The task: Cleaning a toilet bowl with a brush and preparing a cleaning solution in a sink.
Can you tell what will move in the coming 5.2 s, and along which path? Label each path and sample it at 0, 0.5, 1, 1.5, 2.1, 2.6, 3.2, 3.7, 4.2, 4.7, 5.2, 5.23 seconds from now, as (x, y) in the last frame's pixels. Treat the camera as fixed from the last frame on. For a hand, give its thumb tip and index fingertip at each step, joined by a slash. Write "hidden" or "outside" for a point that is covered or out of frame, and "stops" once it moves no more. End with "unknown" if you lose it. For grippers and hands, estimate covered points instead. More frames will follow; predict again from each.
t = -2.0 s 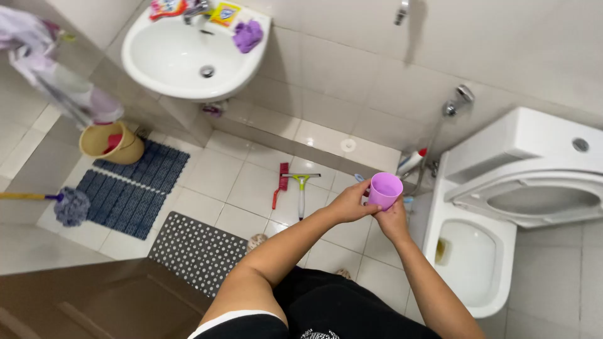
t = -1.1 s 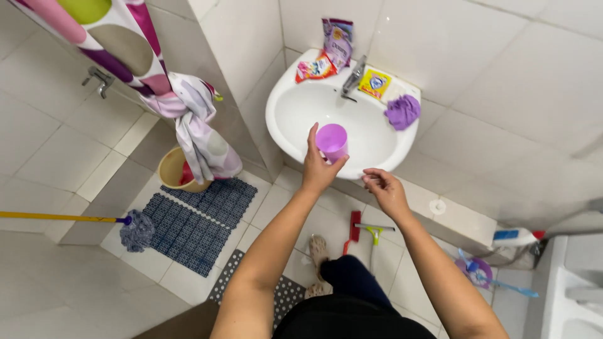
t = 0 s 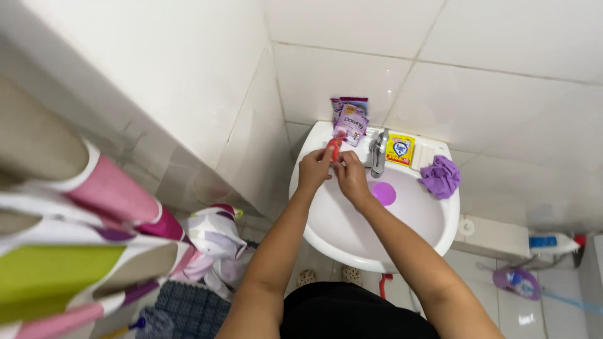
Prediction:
red Surf detergent sachet: (334, 148) (363, 193) (377, 219) (374, 232) (379, 222) (384, 224) (391, 225) (382, 226) (372, 226) (363, 218) (369, 210) (371, 212)
left hand: (331, 147)/(331, 152) (356, 186)/(364, 184) (371, 212)/(380, 211) (374, 219)/(377, 218) (378, 223)/(379, 221) (394, 214)/(389, 217) (389, 226)/(384, 226) (389, 219)/(387, 215) (382, 198)/(383, 203) (372, 204)/(373, 208) (367, 201)/(370, 202) (368, 204)/(371, 203)
right hand: (338, 163)/(337, 160) (374, 201)/(375, 195) (397, 222)/(396, 218) (382, 232)/(382, 226) (386, 228)/(385, 226) (390, 220)/(395, 218) (395, 231)/(394, 228) (395, 218)/(390, 223) (384, 205)/(386, 204) (379, 207)/(382, 210) (377, 211)/(376, 209) (376, 211)/(375, 209)

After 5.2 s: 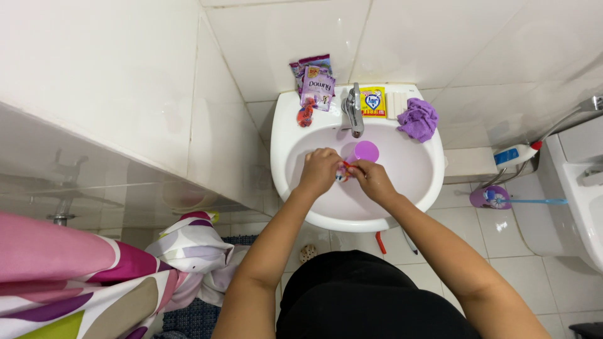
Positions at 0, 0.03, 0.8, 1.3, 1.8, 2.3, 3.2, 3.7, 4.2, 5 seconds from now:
red Surf detergent sachet: (343, 171) (345, 173) (350, 170) (354, 168) (328, 144) (302, 86) (297, 85) stops
dark purple detergent sachet: (311, 61) (311, 61) (311, 61) (311, 61) (311, 61) (309, 44) (371, 133) (379, 176) (360, 178) (363, 173)
left hand: (338, 164)/(341, 163) (340, 166)/(342, 164) (351, 158)/(350, 162) (357, 156)/(358, 163) (326, 136)/(322, 132) (296, 77)/(294, 71) (358, 135)/(350, 140) (367, 172)/(361, 172) (359, 180)/(354, 181) (358, 175)/(355, 174)
right hand: (350, 171)/(350, 168) (350, 171)/(349, 168) (352, 165)/(356, 162) (366, 159)/(366, 160) (340, 120)/(339, 126) (323, 48)/(326, 48) (394, 129)/(399, 121) (381, 153)/(384, 154) (370, 165)/(369, 170) (368, 176)/(365, 171)

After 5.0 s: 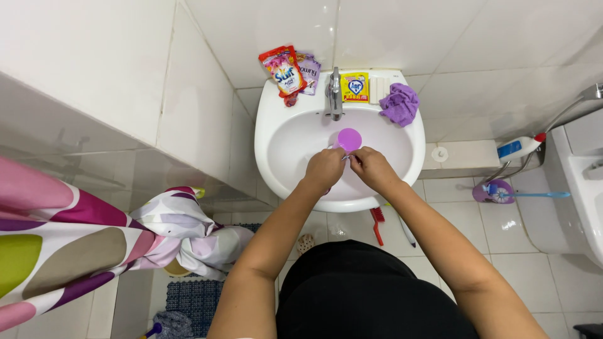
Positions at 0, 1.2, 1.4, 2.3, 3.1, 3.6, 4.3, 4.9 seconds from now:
dark purple detergent sachet: (345, 156) (303, 138) (320, 143) (328, 142) (326, 137) (345, 147) (297, 120) (299, 75)
left hand: (343, 160)/(341, 159) (303, 135)/(307, 126) (322, 129)/(323, 126) (326, 130)/(328, 127) (308, 136)/(313, 142) (317, 140)/(324, 141) (274, 128)/(280, 126) (299, 99)/(291, 82)
right hand: (352, 160)/(351, 156) (326, 118)/(321, 112) (339, 139)/(337, 134) (337, 144)/(337, 139) (333, 151)/(335, 148) (340, 172)/(337, 172) (358, 135)/(352, 137) (356, 134)/(356, 132)

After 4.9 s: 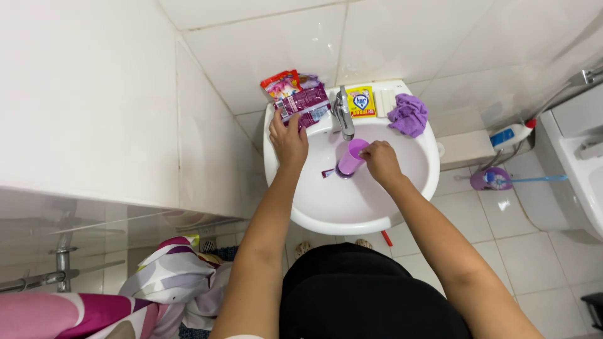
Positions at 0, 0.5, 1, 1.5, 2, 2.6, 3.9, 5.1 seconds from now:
purple plastic cup: (353, 155) (346, 158) (335, 155) (339, 150) (340, 134) (354, 142) (336, 150) (346, 157)
torn purple sachet strip: (327, 173) (327, 173) (327, 173) (325, 131) (323, 86) (324, 90) hidden hidden
left hand: (304, 128)/(294, 113) (342, 116)/(346, 104) (349, 110)/(350, 104) (325, 171)/(324, 169) (326, 91)/(322, 85) (348, 130)/(345, 138) (352, 162)/(336, 136) (337, 150)/(342, 146)
right hand: (363, 155)/(363, 153) (346, 166)/(352, 164) (339, 164)/(336, 161) (340, 144)/(345, 145) (330, 155)/(339, 147) (347, 166)/(345, 162) (351, 97)/(354, 91) (347, 178)/(349, 171)

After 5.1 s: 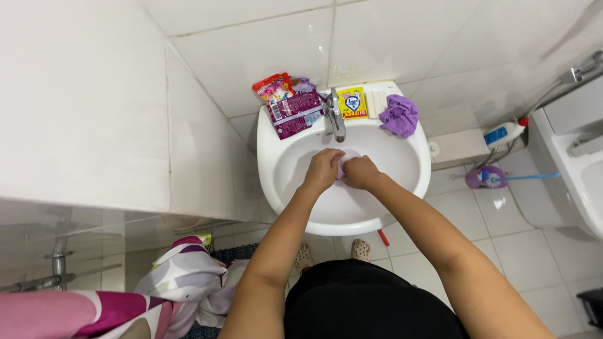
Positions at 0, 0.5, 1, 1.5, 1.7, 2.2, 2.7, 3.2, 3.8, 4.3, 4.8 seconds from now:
purple plastic cup: (347, 165) (359, 168) (352, 169) (369, 170) (375, 170) (421, 178) (587, 224) outside outside outside outside
left hand: (336, 156)/(341, 152) (346, 176)/(346, 173) (344, 158)/(344, 158) (379, 183)/(365, 158) (387, 186)/(373, 161) (435, 198)/(426, 164) (585, 242)/(585, 205) outside outside outside outside
right hand: (347, 183)/(348, 177) (356, 179)/(357, 164) (347, 183)/(350, 153) (371, 166)/(369, 151) (397, 152)/(372, 156) (423, 178)/(406, 182) (571, 239)/(581, 216) outside outside outside outside

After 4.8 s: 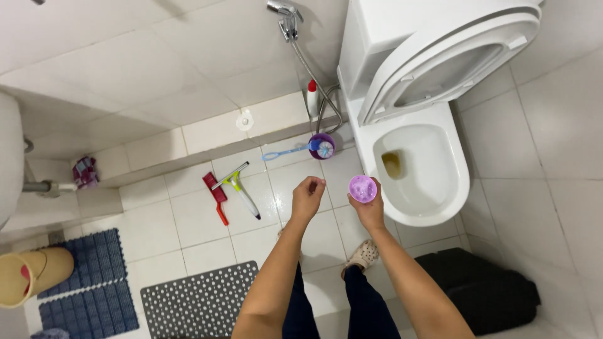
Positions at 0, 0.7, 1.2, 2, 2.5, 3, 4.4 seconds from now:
purple plastic cup: (363, 190) (338, 172) (338, 173) (326, 182) (321, 181) (334, 205) (380, 254)
long brush with dark blue bristles: (291, 151) (293, 156) (311, 158) (297, 158) (295, 162) (260, 145) (260, 145)
toilet brush with blue and white bristles: (325, 150) (325, 150) (325, 150) (325, 150) (325, 150) (325, 150) (384, 197)
left hand: (323, 182)/(322, 182) (288, 157)/(288, 154) (300, 165)/(299, 166) (285, 183)/(280, 182) (277, 180)/(277, 179) (303, 190)/(305, 186) (363, 237)/(361, 222)
right hand: (349, 195)/(368, 178) (326, 175)/(341, 163) (326, 176)/(337, 165) (314, 190)/(327, 177) (309, 187)/(323, 175) (323, 208)/(338, 197) (364, 256)/(383, 243)

